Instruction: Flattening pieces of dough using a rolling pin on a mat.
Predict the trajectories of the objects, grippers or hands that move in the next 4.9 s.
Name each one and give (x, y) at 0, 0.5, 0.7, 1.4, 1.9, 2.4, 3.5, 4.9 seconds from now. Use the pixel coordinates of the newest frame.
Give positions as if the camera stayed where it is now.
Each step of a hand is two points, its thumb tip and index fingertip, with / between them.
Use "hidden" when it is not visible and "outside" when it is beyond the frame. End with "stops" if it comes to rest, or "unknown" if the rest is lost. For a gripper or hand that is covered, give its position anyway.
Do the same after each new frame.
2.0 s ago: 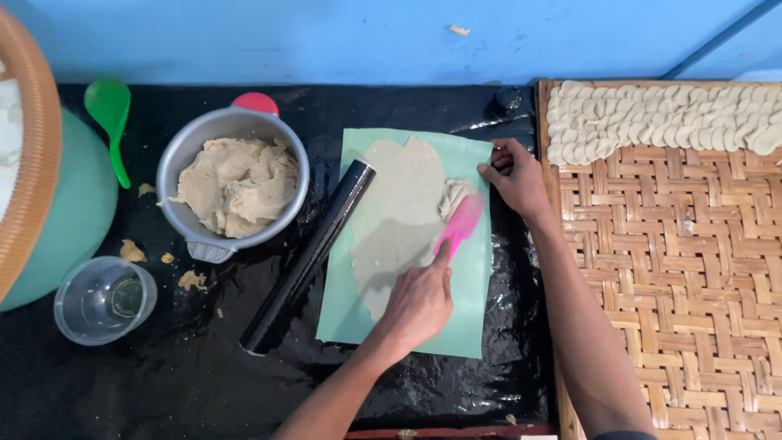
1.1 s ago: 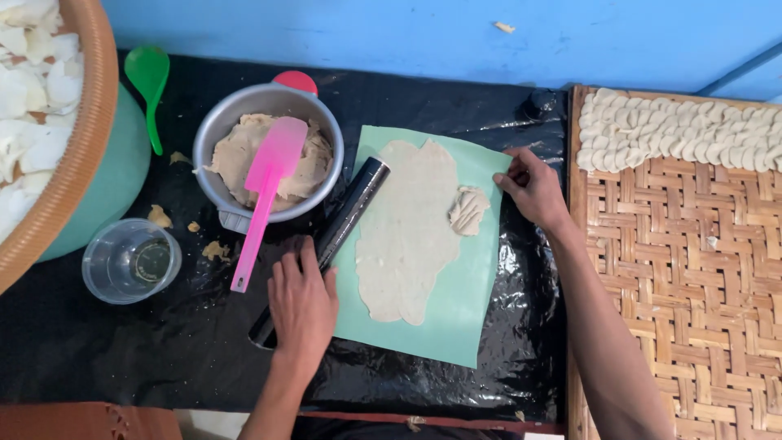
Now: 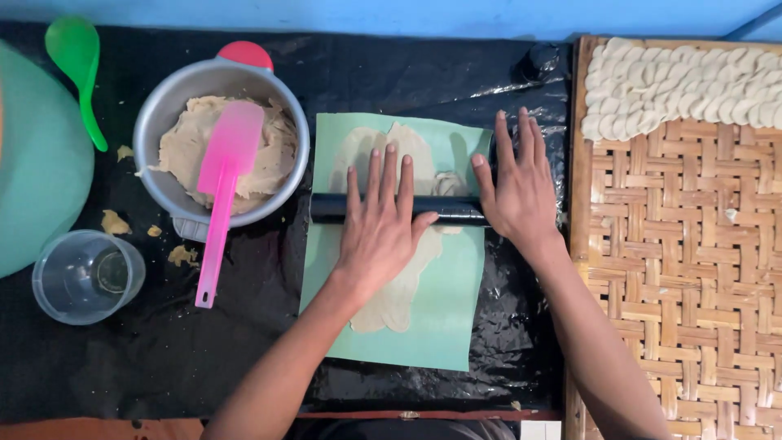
black rolling pin: (425, 210) (426, 236) (425, 257) (431, 215) (426, 240) (421, 296) (430, 205) (426, 268)
left hand: (435, 216)/(405, 159) (413, 283)/(405, 237) (415, 274)/(402, 237) (444, 197)/(419, 154) (422, 248)/(406, 196) (394, 323)/(395, 293) (433, 193)/(415, 141) (425, 261)/(400, 207)
right hand: (476, 157)/(503, 116) (475, 248)/(500, 202) (473, 288)/(490, 246) (488, 170)/(510, 144) (480, 235)/(515, 193) (467, 352)/(485, 311) (489, 183)/(503, 143) (477, 266)/(503, 224)

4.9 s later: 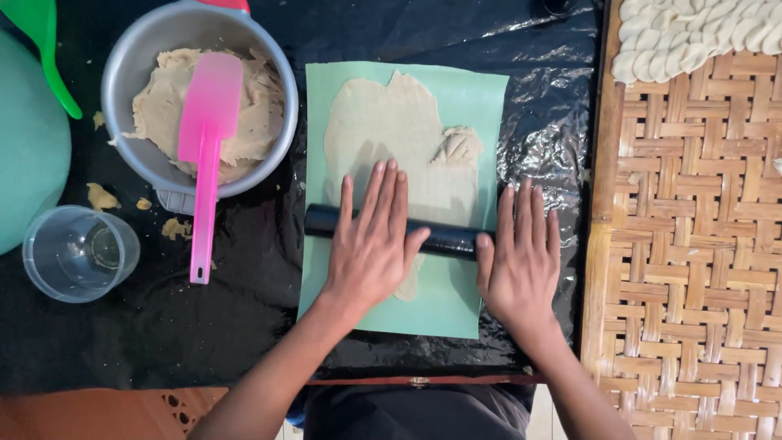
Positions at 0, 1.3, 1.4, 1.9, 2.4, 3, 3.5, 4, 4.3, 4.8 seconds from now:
black rolling pin: (428, 238) (438, 156) (437, 149) (437, 178) (440, 177) (436, 220) (438, 202) (432, 244) (430, 280) (434, 268)
left hand: (426, 231)/(397, 173) (418, 177)/(418, 137) (428, 170)/(419, 122) (432, 223)/(414, 155) (440, 133)/(413, 78) (421, 232)/(398, 175) (431, 145)/(396, 89) (422, 239)/(400, 185) (417, 294)/(395, 236) (404, 281)/(403, 244)
right hand: (483, 235)/(513, 188) (495, 124)/(505, 110) (497, 113)/(507, 88) (488, 191)/(512, 142) (487, 135)/(512, 92) (479, 239)/(510, 194) (488, 152)/(523, 110) (487, 247)/(515, 201) (472, 310)/(502, 264) (446, 350)/(435, 332)

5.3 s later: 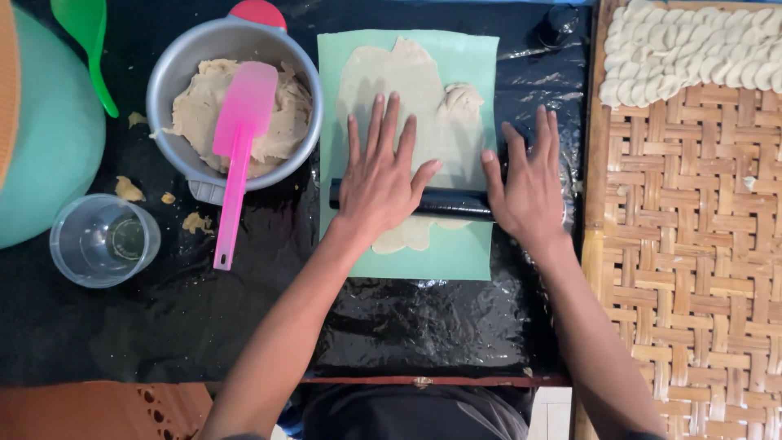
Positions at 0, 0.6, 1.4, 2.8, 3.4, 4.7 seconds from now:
black rolling pin: (445, 203) (440, 232) (441, 275) (450, 199) (443, 161) (434, 173)
left hand: (437, 165)/(410, 118) (427, 226)/(400, 172) (402, 294)/(397, 274) (430, 223)/(416, 170) (397, 122)/(360, 84) (415, 191)/(387, 159)
right hand: (486, 156)/(507, 128) (486, 224)/(515, 182) (486, 309)/(494, 301) (477, 168)/(478, 131) (465, 42)/(472, 29) (423, 112)/(427, 65)

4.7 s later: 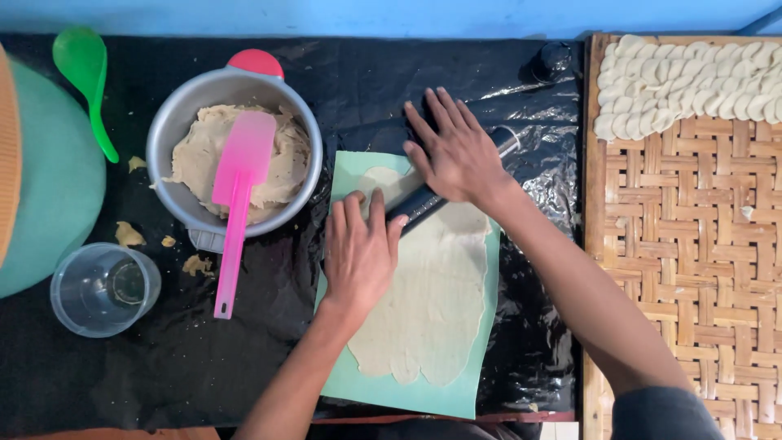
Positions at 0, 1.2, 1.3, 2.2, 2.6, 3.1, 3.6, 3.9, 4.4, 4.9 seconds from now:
black rolling pin: (423, 202) (448, 229) (448, 236) (453, 189) (454, 207) (457, 166) (454, 215) (449, 220) (452, 169) (444, 193)
light green mat: (409, 284) (409, 284) (409, 284) (409, 284) (409, 284) (409, 284) (409, 284) (407, 278) (421, 228) (418, 209)
flattened sheet of dough: (415, 275) (415, 275) (415, 275) (415, 275) (415, 275) (415, 275) (415, 275) (419, 268) (430, 218) (427, 200)
left hand: (404, 219)/(377, 190) (436, 267)/(422, 204) (432, 281)/(421, 221) (460, 161)/(442, 109) (459, 203)/(435, 149) (469, 98)/(438, 46) (448, 232)/(442, 181) (435, 240)/(440, 205) (445, 186)/(439, 153) (440, 195)/(418, 142)
right hand: (410, 145)/(412, 102) (498, 225)/(521, 181) (494, 247)/(521, 203) (514, 144)/(533, 110) (506, 193)/(528, 155) (535, 91)/(547, 74) (525, 187)/(542, 160) (514, 176)/(519, 154) (509, 114)/(522, 94) (501, 175)/(522, 135)

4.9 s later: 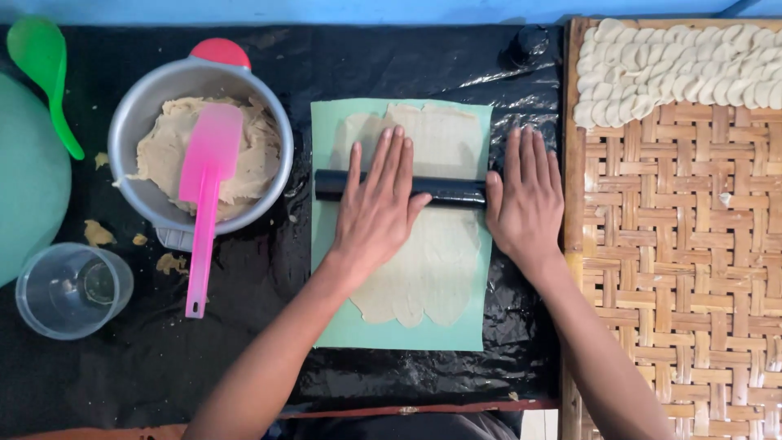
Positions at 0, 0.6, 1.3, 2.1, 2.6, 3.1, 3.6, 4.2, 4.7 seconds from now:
black rolling pin: (433, 192) (431, 215) (431, 228) (437, 217) (432, 274) (437, 257) (432, 293) (427, 306) (343, 195)
light green mat: (400, 225) (400, 225) (400, 225) (400, 225) (400, 225) (400, 225) (400, 225) (400, 225) (438, 248)
flattened sheet of dough: (408, 215) (408, 215) (408, 215) (408, 215) (408, 215) (408, 215) (408, 215) (408, 215) (447, 237)
left hand: (428, 194)/(404, 138) (432, 204)/(410, 151) (432, 232)/(408, 177) (440, 158)/(403, 107) (431, 291)/(405, 232) (427, 211)/(398, 159) (425, 309)/(396, 250) (395, 332)/(385, 306) (338, 246)/(307, 228)
right hand: (491, 173)/(513, 130) (490, 199)/(507, 158) (489, 224)/(515, 180) (496, 156)/(529, 117) (490, 288)/(517, 246) (497, 217)/(518, 179) (486, 309)/(514, 270) (511, 342)/(544, 316) (539, 337)/(526, 313)

